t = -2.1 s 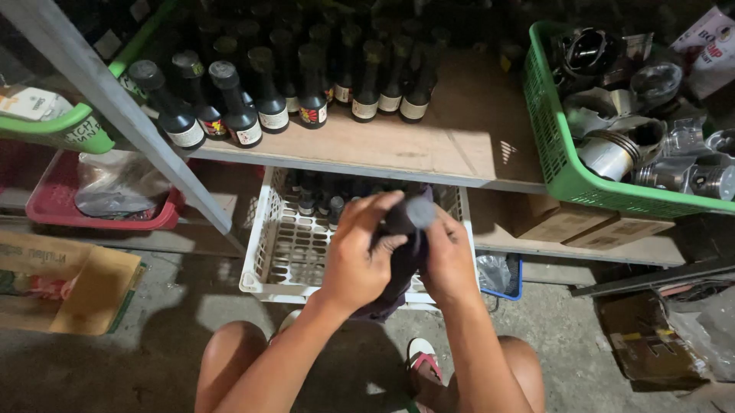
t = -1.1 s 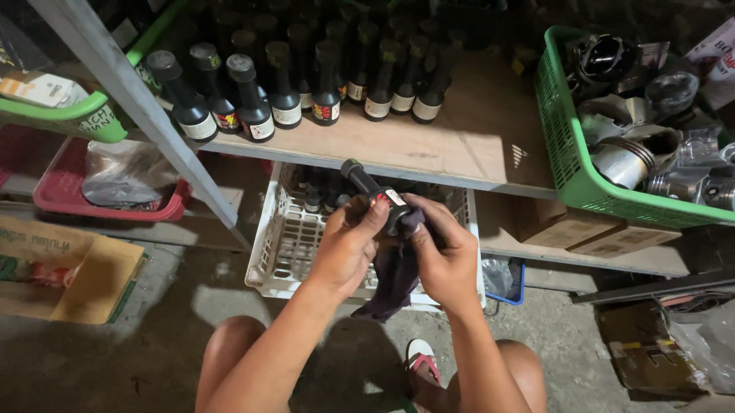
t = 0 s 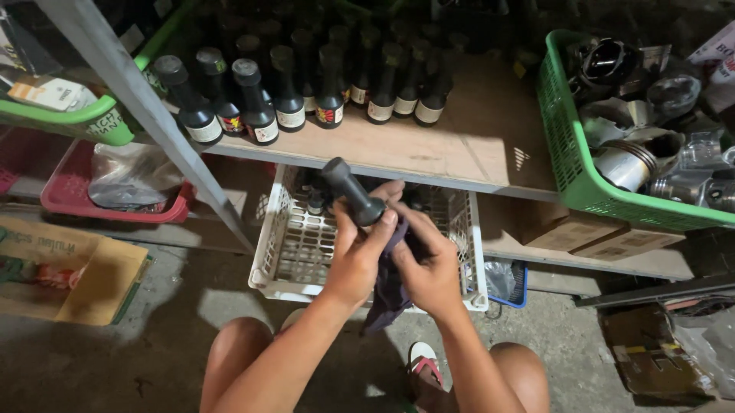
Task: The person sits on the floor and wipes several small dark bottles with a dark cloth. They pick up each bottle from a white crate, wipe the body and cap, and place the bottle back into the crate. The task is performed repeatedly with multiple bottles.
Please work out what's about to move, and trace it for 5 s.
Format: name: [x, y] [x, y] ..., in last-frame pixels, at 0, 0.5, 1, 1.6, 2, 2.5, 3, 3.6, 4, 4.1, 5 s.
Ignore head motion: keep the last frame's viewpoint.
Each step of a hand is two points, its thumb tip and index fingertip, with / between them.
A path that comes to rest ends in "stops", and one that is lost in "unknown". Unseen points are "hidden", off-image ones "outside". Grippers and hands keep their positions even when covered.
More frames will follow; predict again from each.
small dark bottle with label: [361, 201] [384, 209] [395, 213] [394, 220] [414, 235] [397, 219] [399, 219] [408, 216] [406, 211] [405, 209] [409, 188]
dark purple cloth: [389, 275] [398, 268] [406, 264] [402, 272] [417, 275] [408, 265] [409, 267] [415, 267] [411, 276] [412, 274] [411, 250]
left hand: [393, 214]/[372, 199] [399, 222]/[394, 198] [394, 216]/[386, 196] [387, 210]/[376, 227] [409, 239]/[392, 232] [381, 205]/[380, 226] [379, 208]/[378, 228] [387, 207]/[389, 224] [414, 216]/[415, 198] [409, 214]/[412, 197] [418, 217]/[407, 189]
right hand: [393, 242]/[389, 209] [423, 222]/[406, 199] [442, 211]/[421, 198] [449, 217]/[431, 214] [457, 211]/[440, 238] [435, 228]/[439, 203] [447, 220]/[434, 201] [451, 207]/[428, 223] [453, 208]/[425, 235] [455, 205]/[424, 231] [468, 231]/[421, 201]

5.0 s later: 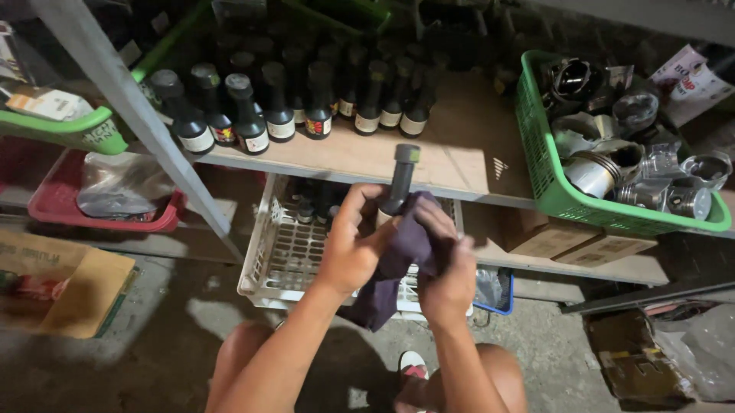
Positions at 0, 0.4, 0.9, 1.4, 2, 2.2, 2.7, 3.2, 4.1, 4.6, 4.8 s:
small dark bottle with label: [397, 195] [417, 204] [426, 228] [418, 212] [431, 219] [426, 213] [439, 214] [439, 210] [433, 215] stops
dark purple cloth: [400, 252] [394, 262] [410, 244] [412, 245] [418, 241] [427, 235] [426, 233] [432, 237] [429, 206] [433, 207] [428, 202]
left hand: [406, 222]/[396, 195] [405, 230]/[402, 202] [421, 235]/[417, 229] [407, 236]/[400, 192] [409, 216]/[403, 215] [427, 238]/[404, 199] [403, 206]/[425, 261] [427, 243]/[414, 211] [415, 248]/[412, 209] [434, 241]/[417, 216] [419, 245]/[412, 214]
right hand: [452, 233]/[408, 206] [406, 227]/[409, 206] [451, 203]/[428, 217] [437, 203]/[423, 205] [447, 208]/[431, 203] [451, 201]/[433, 198] [462, 207]/[439, 199] [455, 204]/[435, 195] [455, 206]/[442, 194] [458, 207]/[442, 189] [462, 206]/[441, 192]

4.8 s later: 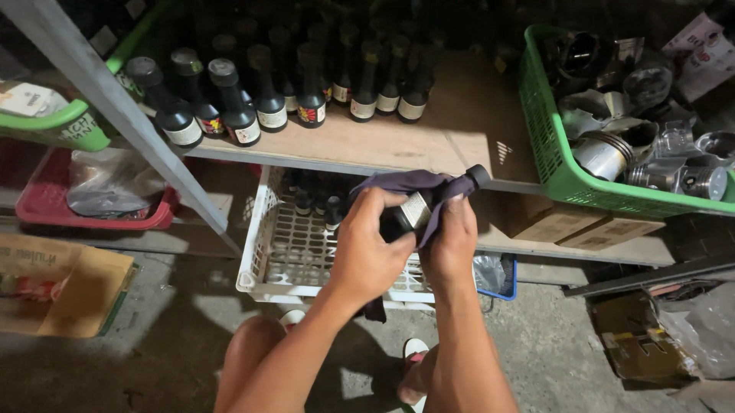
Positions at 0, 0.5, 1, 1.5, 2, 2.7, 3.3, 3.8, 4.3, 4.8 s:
small dark bottle with label: [425, 205] [410, 197] [398, 203] [398, 203] [390, 216] [377, 222] [383, 217] stops
dark purple cloth: [423, 189] [414, 232] [412, 232] [411, 238] [423, 245] [412, 260] [415, 264] [422, 274] [417, 279] [422, 262]
left hand: [413, 234]/[406, 202] [399, 225]/[382, 189] [381, 227]/[387, 182] [386, 230]/[392, 186] [421, 234]/[397, 185] [415, 252]/[384, 213] [407, 220]/[381, 202] [376, 216]/[380, 198] [391, 212]/[381, 200] [418, 233]/[388, 207]
right hand: [458, 193]/[436, 178] [484, 192]/[446, 162] [455, 197]/[425, 175] [450, 186]/[430, 173] [469, 203]/[432, 202] [421, 227]/[424, 211] [421, 223]/[428, 211] [418, 222]/[421, 222] [409, 239]/[412, 237] [464, 217]/[429, 203]

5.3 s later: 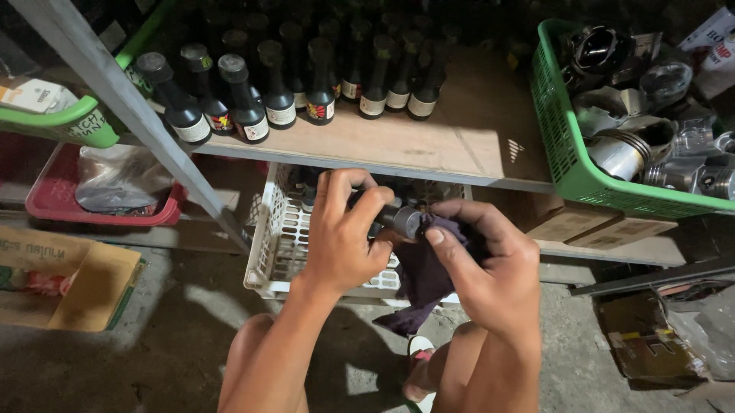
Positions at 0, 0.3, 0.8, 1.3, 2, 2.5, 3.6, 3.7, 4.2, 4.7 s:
small dark bottle with label: [387, 216] [388, 216] [390, 213] [390, 213] [389, 215] [389, 206] [413, 191] [403, 186] [409, 187] [412, 186]
dark purple cloth: [426, 268] [423, 272] [419, 275] [417, 278] [422, 275] [428, 246] [398, 263] [414, 234] [389, 262] [390, 259]
left hand: [390, 223]/[392, 202] [402, 220]/[392, 205] [411, 215]/[389, 203] [409, 217]/[391, 204] [416, 223]/[393, 205] [409, 211]/[406, 204] [414, 225]/[394, 188] [419, 220]/[398, 186] [402, 218]/[390, 178] [398, 222]/[398, 176]
right hand: [429, 236]/[433, 214] [432, 223]/[435, 216] [427, 230]/[426, 225] [423, 232]/[422, 227] [434, 230]/[438, 221] [468, 188]/[470, 176] [448, 186]/[412, 180] [478, 183]/[421, 169] [423, 194]/[409, 195] [430, 193]/[419, 192]

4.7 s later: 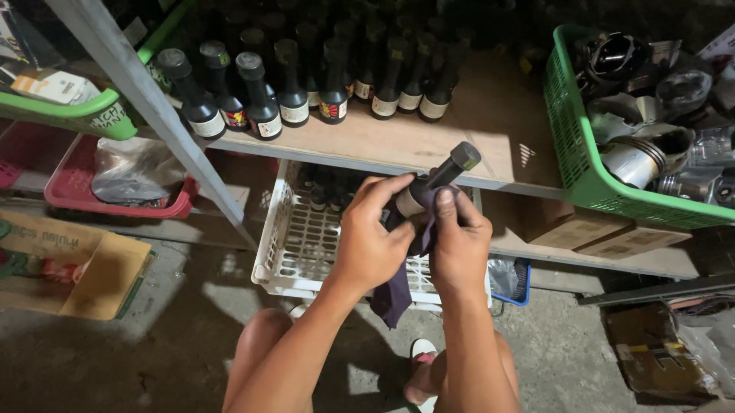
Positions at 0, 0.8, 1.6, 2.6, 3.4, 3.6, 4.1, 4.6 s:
small dark bottle with label: [427, 187] [400, 168] [402, 177] [436, 186] [446, 203] [445, 197] [444, 201] [434, 197]
dark purple cloth: [402, 258] [406, 247] [412, 248] [416, 243] [431, 243] [426, 250] [419, 258] [433, 247]
left hand: [412, 222]/[415, 177] [404, 188]/[406, 178] [399, 185]/[403, 184] [418, 219]/[420, 187] [432, 242]/[429, 192] [434, 234]/[431, 204] [414, 217]/[427, 207] [404, 197]/[423, 220]
right hand: [444, 194]/[434, 193] [450, 190]/[444, 162] [457, 195]/[448, 183] [447, 200]/[451, 188] [440, 199]/[446, 204] [450, 203]/[449, 213] [458, 197]/[454, 218] [476, 193]/[464, 207]

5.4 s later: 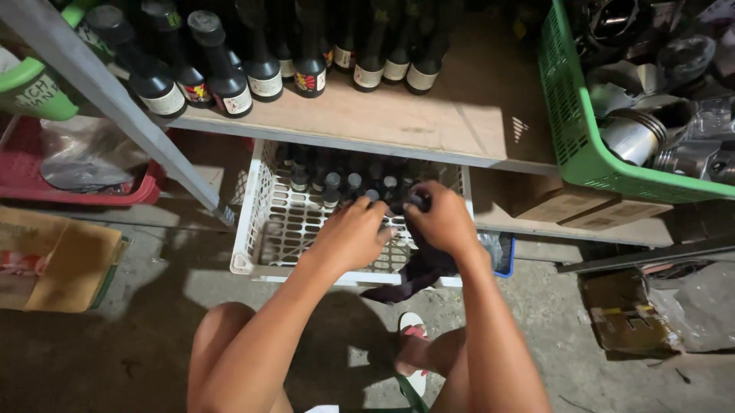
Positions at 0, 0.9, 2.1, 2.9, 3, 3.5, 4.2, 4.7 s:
small dark bottle with label: [373, 205] [364, 193] [364, 193] [364, 193] [364, 193] [364, 193] [364, 193] hidden
dark purple cloth: [423, 262] [417, 236] [392, 188] [389, 174] [398, 173] [424, 180] [422, 182] [383, 199]
small dark bottle with label: [224, 71] [224, 71] [406, 164] [416, 162] [426, 171] [432, 202] [428, 206] [402, 160]
left hand: [387, 235]/[381, 218] [258, 98]/[214, 83] [395, 182]/[386, 166] [392, 192]/[393, 168] [399, 202]/[394, 181] [423, 211]/[423, 212] [422, 220]/[419, 231] [400, 191]/[379, 167]
right hand: [408, 209]/[414, 193] [440, 172]/[438, 199] [389, 182]/[406, 153] [398, 180]/[396, 171] [418, 172]/[410, 170] [451, 150]/[428, 161] [452, 156]/[423, 160] [394, 189]/[391, 170]

